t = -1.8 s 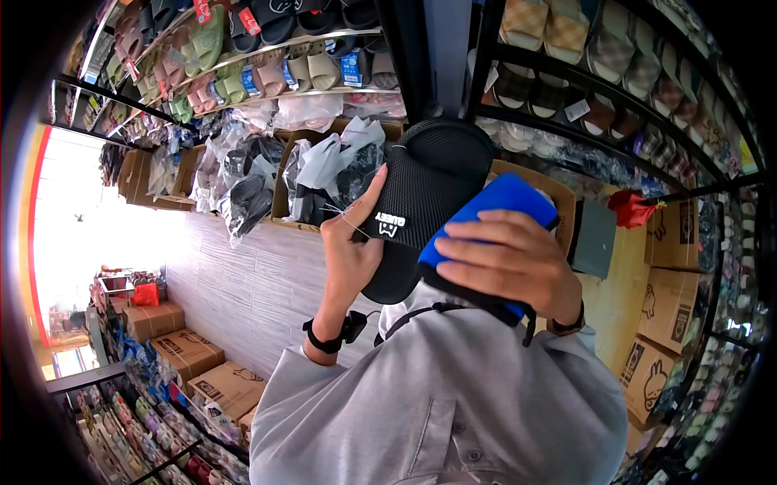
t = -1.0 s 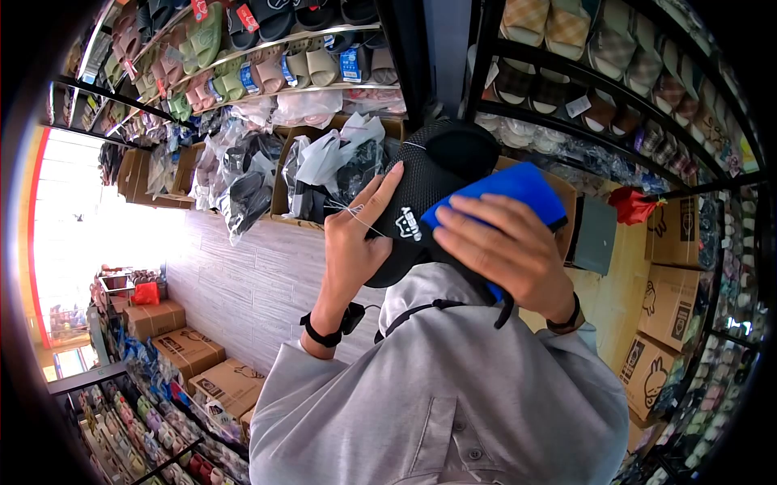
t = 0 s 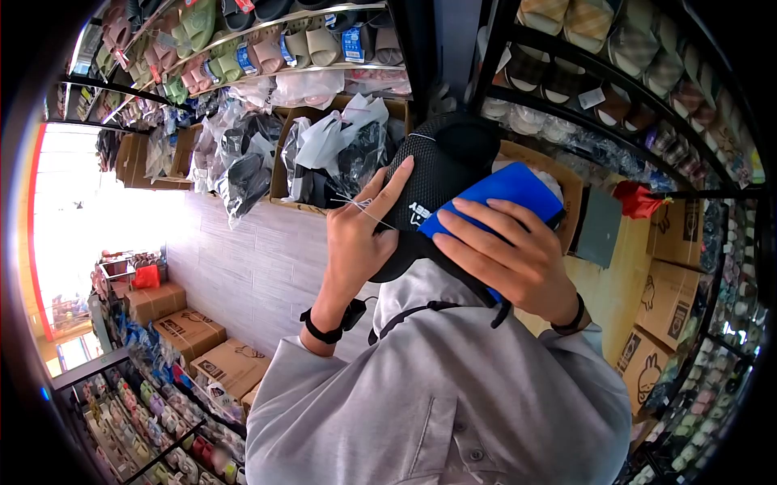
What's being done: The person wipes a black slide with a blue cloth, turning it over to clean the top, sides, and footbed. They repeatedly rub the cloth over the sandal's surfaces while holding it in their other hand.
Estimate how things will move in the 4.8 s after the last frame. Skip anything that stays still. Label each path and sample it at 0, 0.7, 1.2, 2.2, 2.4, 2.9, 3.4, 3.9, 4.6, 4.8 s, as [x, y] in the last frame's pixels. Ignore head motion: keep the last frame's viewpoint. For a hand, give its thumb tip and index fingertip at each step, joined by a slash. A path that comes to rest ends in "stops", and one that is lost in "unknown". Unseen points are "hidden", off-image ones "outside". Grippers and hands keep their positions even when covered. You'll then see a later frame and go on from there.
black slides (tied pair): [431, 188] [399, 180] [387, 166] [390, 148] [385, 148] [373, 168] [365, 183] [371, 198] [371, 184] [356, 194]
blue and black cloth: [493, 221] [468, 177] [441, 170] [416, 182] [439, 174] [420, 198] [407, 213] [401, 242] [365, 259] [377, 253]
left hand: [386, 220]/[408, 156] [352, 198]/[379, 139] [334, 179]/[364, 123] [345, 144]/[355, 85] [351, 139]/[359, 84] [338, 155]/[357, 97] [335, 174]/[346, 102] [349, 187]/[353, 117] [339, 183]/[347, 125] [335, 189]/[336, 123]
right hand: [466, 257]/[445, 234] [446, 212]/[420, 179] [415, 202]/[397, 162] [383, 212]/[365, 181] [382, 205]/[379, 162] [374, 209]/[361, 178] [371, 218]/[382, 184] [369, 239]/[376, 211] [324, 288]/[297, 270] [348, 274]/[323, 253]

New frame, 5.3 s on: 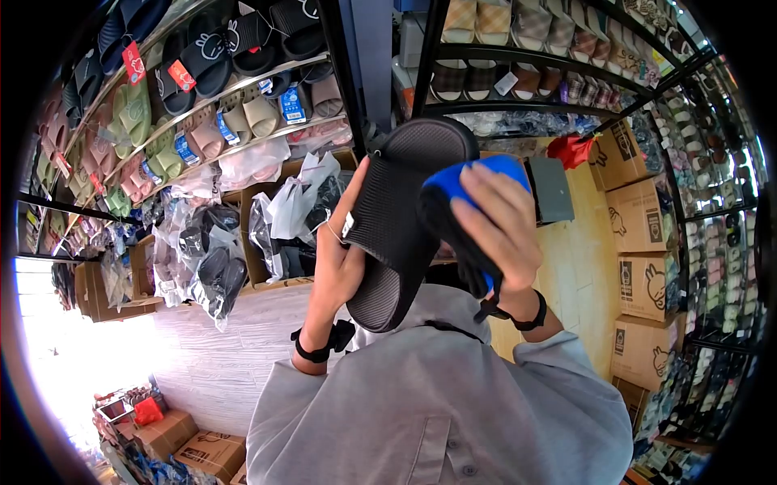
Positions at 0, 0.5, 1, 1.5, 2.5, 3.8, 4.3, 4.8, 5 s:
black slides (tied pair): [401, 218] [401, 217] [407, 221] [410, 218] [406, 216] [410, 210] [407, 213] [412, 222] [418, 213]
blue and black cloth: [474, 216] [474, 206] [483, 213] [486, 222] [471, 232] [472, 225] [473, 218] [484, 218] [465, 247]
left hand: [361, 224]/[364, 158] [364, 224]/[361, 157] [362, 225]/[369, 162] [371, 226]/[382, 155] [361, 228]/[375, 159] [364, 222]/[377, 153] [361, 221]/[374, 152] [367, 228]/[384, 160] [371, 226]/[387, 158]
right hand: [447, 231]/[448, 198] [453, 220]/[451, 186] [453, 228]/[464, 199] [450, 248]/[451, 223] [436, 269]/[427, 247] [448, 263]/[433, 248] [450, 242]/[443, 221] [453, 235]/[461, 214] [438, 288]/[419, 283]

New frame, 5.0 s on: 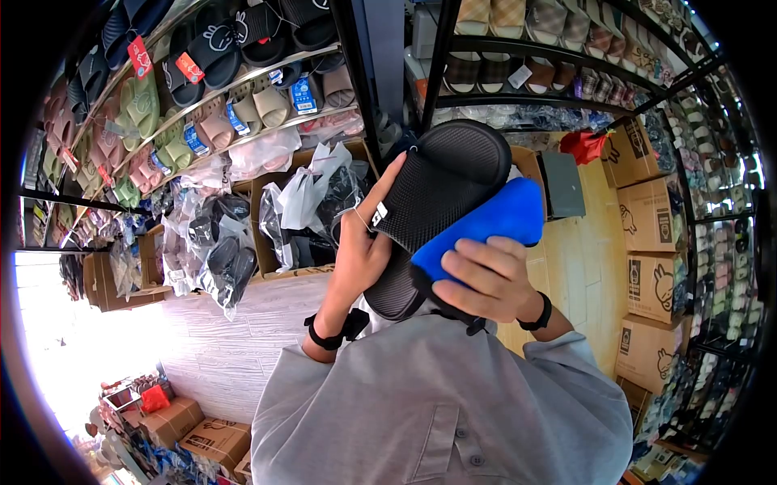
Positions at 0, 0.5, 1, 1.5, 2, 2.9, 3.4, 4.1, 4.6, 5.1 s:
blue and black cloth: [477, 245] [480, 244] [486, 238] [491, 228] [506, 202] [510, 203] [512, 208] [508, 203] [512, 201] [509, 211]
left hand: [383, 220]/[400, 153] [385, 220]/[399, 149] [388, 224]/[407, 155] [385, 223]/[404, 153] [387, 215]/[405, 148] [398, 214]/[414, 151] [387, 218]/[412, 153] [386, 219]/[409, 154] [386, 224]/[416, 157] [386, 224]/[418, 159]
right hand: [449, 286]/[430, 281] [454, 281]/[438, 278] [460, 276]/[445, 277] [465, 258]/[456, 237] [471, 215]/[493, 177] [477, 210]/[493, 176] [478, 228]/[474, 196] [478, 235]/[468, 205] [474, 227]/[477, 190] [467, 241]/[458, 212]

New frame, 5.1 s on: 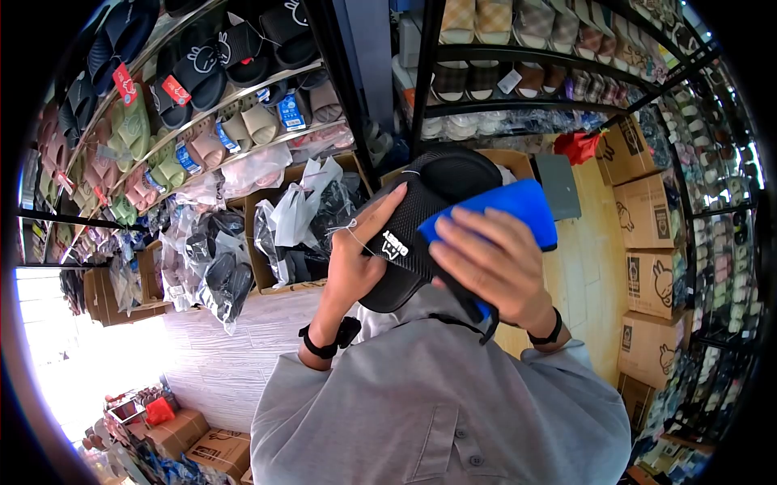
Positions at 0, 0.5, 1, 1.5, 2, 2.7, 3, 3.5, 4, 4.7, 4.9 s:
black slides (tied pair): [416, 221] [418, 215] [418, 209] [413, 212] [402, 220] [406, 205] [399, 217] [396, 222] [400, 218] [430, 242] [445, 239]
blue and black cloth: [489, 239] [472, 246] [454, 254] [458, 248] [474, 223] [446, 249] [468, 216] [465, 226] [462, 272] [491, 292] [498, 294]
left hand: [372, 248]/[400, 184] [370, 246]/[397, 182] [367, 242]/[395, 179] [364, 247]/[392, 183] [359, 246]/[384, 183] [351, 240]/[368, 173] [352, 243]/[374, 177] [356, 245]/[371, 181] [358, 247]/[360, 177] [387, 252]/[360, 169] [400, 250]/[375, 173]
right hand: [448, 269]/[437, 244] [440, 282]/[419, 266] [425, 293]/[403, 280] [431, 285]/[411, 270] [458, 238]/[441, 207] [422, 289]/[402, 279] [438, 239]/[434, 205] [437, 251]/[430, 220] [448, 294]/[440, 249] [478, 282]/[465, 258] [500, 282]/[484, 245]

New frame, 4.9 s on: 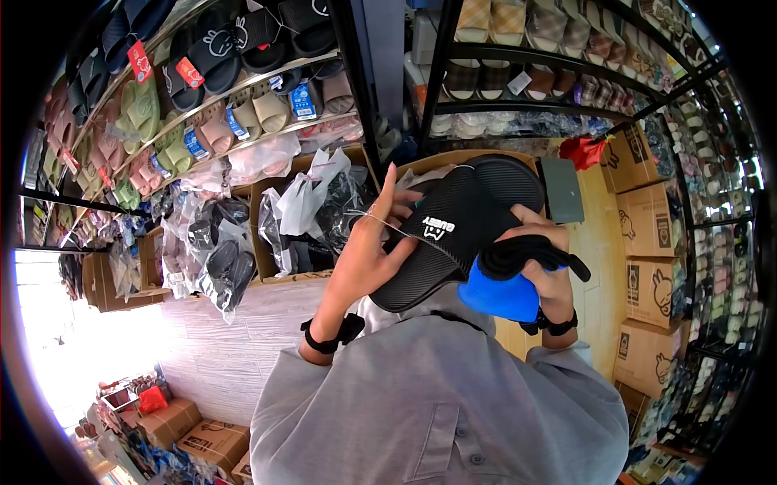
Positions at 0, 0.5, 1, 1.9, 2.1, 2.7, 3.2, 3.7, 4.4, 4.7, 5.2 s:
black slides (tied pair): [459, 226] [456, 223] [434, 208] [431, 189] [433, 183] [423, 177] [418, 184] [417, 184] [441, 211] [436, 196] [439, 196]
blue and black cloth: [510, 281] [514, 279] [506, 221] [508, 205] [492, 225] [478, 234] [483, 231] [486, 239] [525, 208] [480, 238] [498, 234]
left hand: [411, 238]/[391, 159] [411, 245]/[420, 215] [403, 244]/[410, 195] [397, 233]/[395, 185] [387, 230]/[382, 180] [379, 225]/[368, 180] [378, 232]/[368, 188] [372, 230]/[364, 184] [394, 245]/[403, 197] [392, 241]/[398, 190] [402, 244]/[407, 191]
right hand: [513, 268]/[497, 233] [512, 280]/[496, 243] [472, 248]/[467, 220] [473, 231]/[479, 193] [458, 259]/[448, 236] [458, 265]/[441, 251] [464, 265]/[446, 247] [462, 264]/[450, 244] [500, 212]/[504, 178] [454, 271]/[434, 255] [473, 264]/[453, 244]

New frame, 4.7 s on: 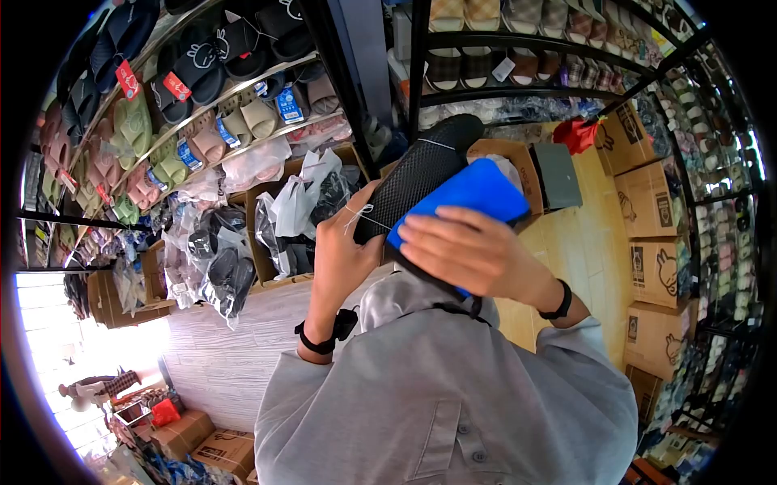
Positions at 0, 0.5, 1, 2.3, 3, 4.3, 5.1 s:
black slides (tied pair): [415, 182] [418, 182] [423, 182] [381, 179] [386, 192] [394, 173] [411, 187]
blue and black cloth: [459, 218] [476, 212] [487, 211] [444, 223] [453, 202] [466, 221] [494, 181]
left hand: [376, 230]/[376, 178] [385, 232]/[385, 178] [387, 229]/[385, 184] [344, 223]/[330, 184] [346, 232]/[332, 181] [352, 213]/[334, 160] [370, 218]/[363, 165]
right hand: [436, 253]/[413, 238] [453, 245]/[430, 225] [471, 242]/[451, 213] [426, 249]/[412, 231] [442, 228]/[427, 206] [440, 253]/[425, 236] [465, 197]/[474, 162]

